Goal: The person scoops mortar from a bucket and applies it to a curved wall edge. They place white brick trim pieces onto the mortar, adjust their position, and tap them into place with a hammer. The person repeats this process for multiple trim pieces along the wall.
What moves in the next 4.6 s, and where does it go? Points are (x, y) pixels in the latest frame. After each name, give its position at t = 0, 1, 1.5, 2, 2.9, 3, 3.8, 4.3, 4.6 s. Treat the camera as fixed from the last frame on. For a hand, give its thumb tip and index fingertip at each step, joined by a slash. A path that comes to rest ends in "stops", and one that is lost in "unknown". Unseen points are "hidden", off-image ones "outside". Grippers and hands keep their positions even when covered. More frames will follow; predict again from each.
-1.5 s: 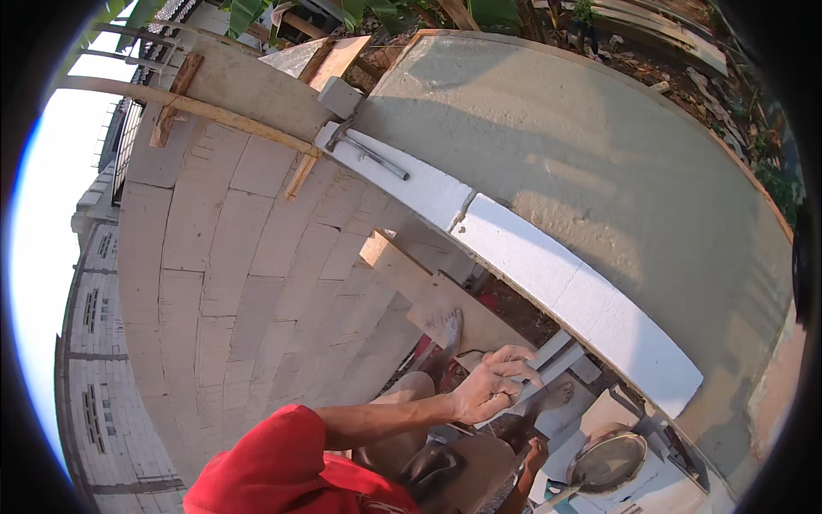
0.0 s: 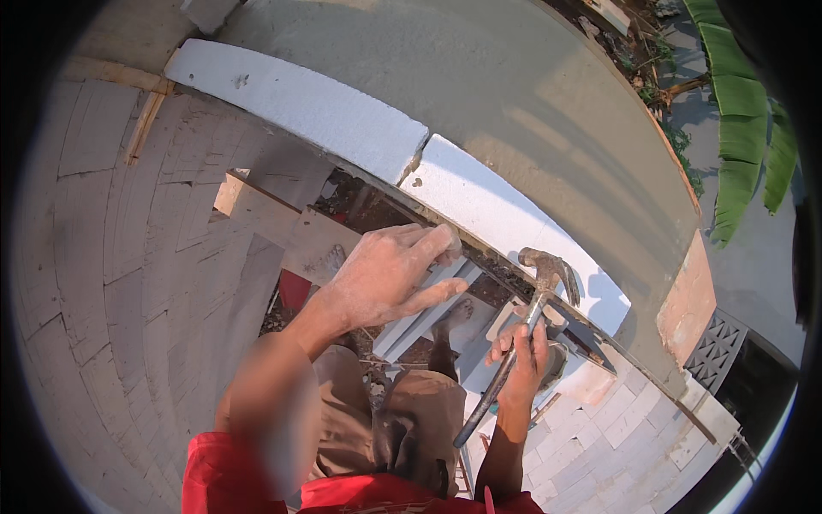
claw hammer: (532, 316) (636, 364) (647, 353) (606, 337) (597, 327) (596, 325) (489, 249) (478, 246) (479, 245)
left hand: (461, 285)/(444, 254) (536, 254)/(536, 207) (558, 251)/(551, 220) (557, 246)/(551, 222) (549, 246)/(548, 218) (542, 241)/(543, 210) (408, 189)/(443, 132) unknown
right hand: (524, 325)/(518, 308) (617, 361)/(609, 356) (591, 371)/(602, 360) (555, 353)/(564, 344) (547, 350)/(558, 341) (546, 349)/(557, 339) (480, 281)/(494, 252) stops

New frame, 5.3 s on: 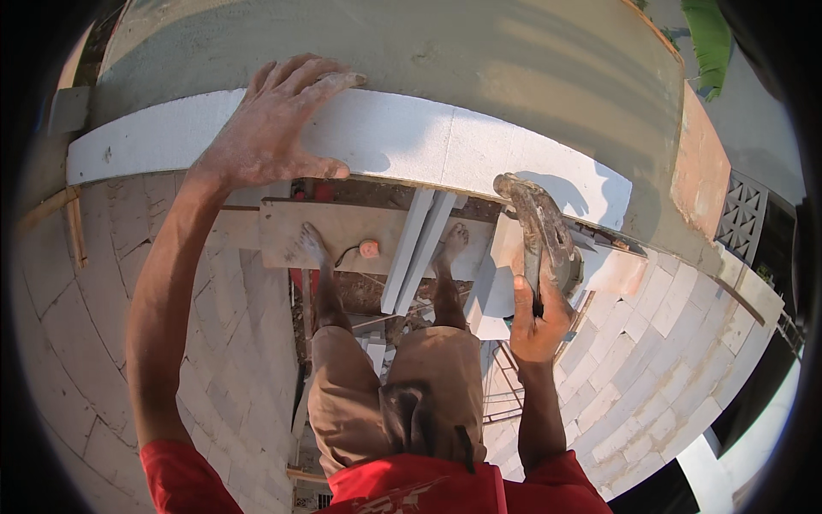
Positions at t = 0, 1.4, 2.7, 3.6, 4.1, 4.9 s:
claw hammer: (536, 238) (533, 236) (549, 242) (564, 269) (583, 260) (565, 256)
left hand: (337, 174)/(354, 82) (374, 175)/(436, 120) (367, 172)/(435, 120) (364, 181)/(421, 115) (526, 186)/(539, 129) (513, 191)/(531, 129)
right hand: (512, 280)/(529, 259) (522, 273)/(549, 244) (539, 275)/(558, 254) (548, 305)/(558, 295) (574, 298)/(589, 279) (563, 302)/(576, 276)

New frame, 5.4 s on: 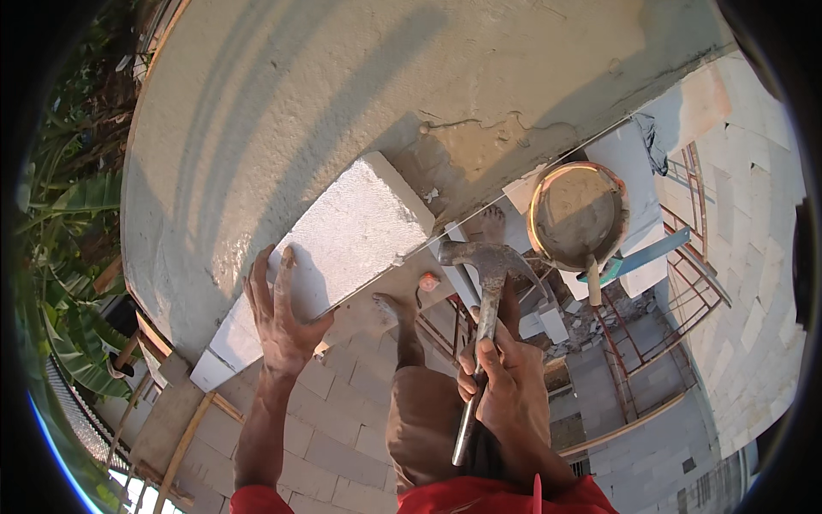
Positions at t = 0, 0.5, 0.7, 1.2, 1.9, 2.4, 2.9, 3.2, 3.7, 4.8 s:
claw hammer: (489, 302) (483, 312) (408, 335) (370, 320) (467, 330) (441, 302) (364, 309) (357, 325) (394, 344) (390, 313)
left hand: (320, 307)/(292, 250) (323, 303)/(291, 246) (326, 304)/(292, 248) (340, 300)/(295, 250) (326, 299)/(290, 247) (320, 301)/(287, 247) (324, 295)/(288, 250) (336, 302)/(289, 249) (318, 301)/(286, 244) (325, 294)/(294, 245)
right hand: (481, 337)/(466, 319) (468, 343)/(465, 325) (435, 376)/(445, 333) (421, 363)/(407, 325) (459, 376)/(464, 344) (441, 349)/(444, 329) (409, 366)/(399, 321) (408, 371)/(393, 327) (436, 387)/(431, 347) (435, 359)/(430, 313)

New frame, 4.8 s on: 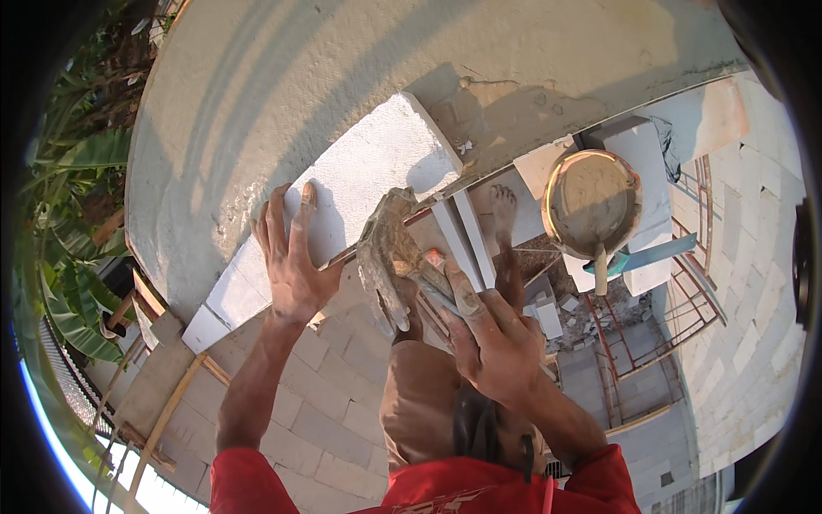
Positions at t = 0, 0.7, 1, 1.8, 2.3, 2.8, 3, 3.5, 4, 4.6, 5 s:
claw hammer: (408, 263) (528, 237) (458, 245) (287, 295) (263, 300) (280, 332) (229, 293) (203, 213) (333, 38) (373, 15) (339, 14)
left hand: (336, 248)/(313, 188) (343, 265)/(310, 192) (260, 285)/(226, 233) (254, 312)/(217, 283) (246, 304)/(211, 278) (245, 303)/(213, 277) (246, 301)/(211, 276) (256, 307)/(215, 278) (309, 267)/(277, 228) (301, 266)/(278, 224) (297, 264)/(272, 228)
right hand: (450, 319)/(452, 265) (511, 296)/(521, 260) (455, 306)/(469, 289) (308, 335)/(308, 307) (281, 328)/(274, 304) (291, 348)/(278, 326) (239, 319)/(248, 291) (205, 239)/(225, 201) (319, 31)/(345, 13) (362, 15)/outside (345, 24)/outside

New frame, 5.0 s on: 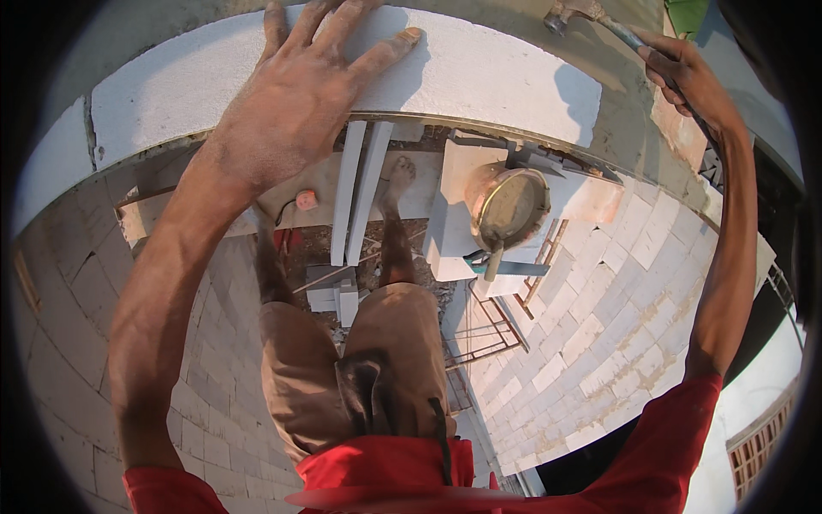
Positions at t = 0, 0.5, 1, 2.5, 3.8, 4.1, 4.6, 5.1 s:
claw hammer: (616, 28) (607, 34) (630, 41) (512, 272) (511, 278) (513, 267) (585, 213) (618, 153)
left hand: (334, 94)/(422, 30) (317, 91)/(412, 38) (321, 112)/(402, 45) (496, 124)/(549, 76) (564, 118)/(569, 110) (561, 113)/(567, 109) (558, 118)/(565, 113) (563, 117)/(572, 110)
right hand: (639, 54)/(634, 45) (636, 60)/(629, 45) (647, 76)/(641, 62) (508, 302)/(504, 294) (507, 306)/(506, 294) (509, 299)/(508, 290) (587, 245)/(590, 234) (634, 180)/(633, 163)

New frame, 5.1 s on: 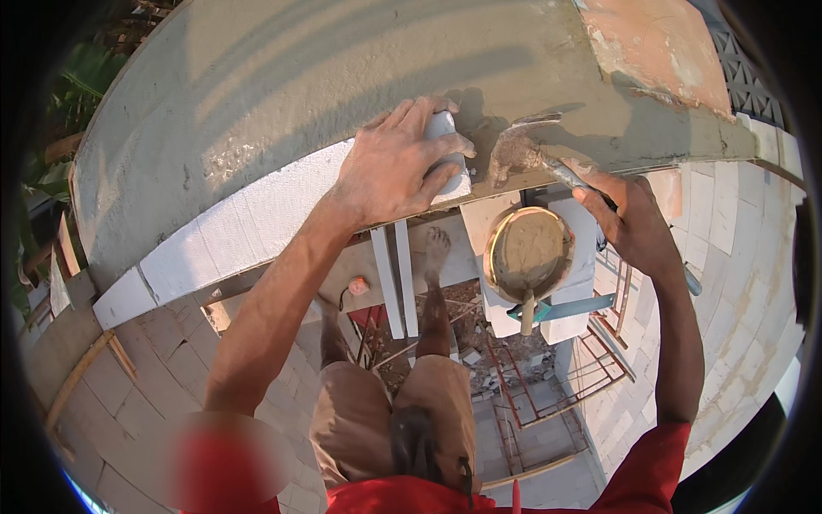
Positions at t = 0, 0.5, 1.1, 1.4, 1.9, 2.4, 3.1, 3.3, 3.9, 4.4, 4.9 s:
claw hammer: (550, 163) (544, 151) (558, 132) (556, 137) (545, 133) (470, 70) (458, 67) (459, 72) (519, 208) (528, 202) (287, 325)
left hand: (448, 166)/(461, 149) (453, 168)/(459, 146) (454, 167)/(454, 131) (452, 166)/(446, 126) (452, 168)/(440, 111) (412, 194)/(381, 126) (416, 194)/(383, 125) (416, 195)/(385, 127) (419, 197)/(392, 132) (365, 185)/(340, 129) (176, 310)/(143, 258)
right hand: (583, 186)/(582, 162) (573, 177)/(567, 159) (576, 178)/(580, 164) (578, 191)/(582, 171) (586, 163)/(584, 146) (512, 87)/(512, 68) (510, 70)/(499, 52) (503, 90)/(501, 58) (532, 245)/(530, 226) (538, 249)/(543, 234) (326, 336)/(290, 315)

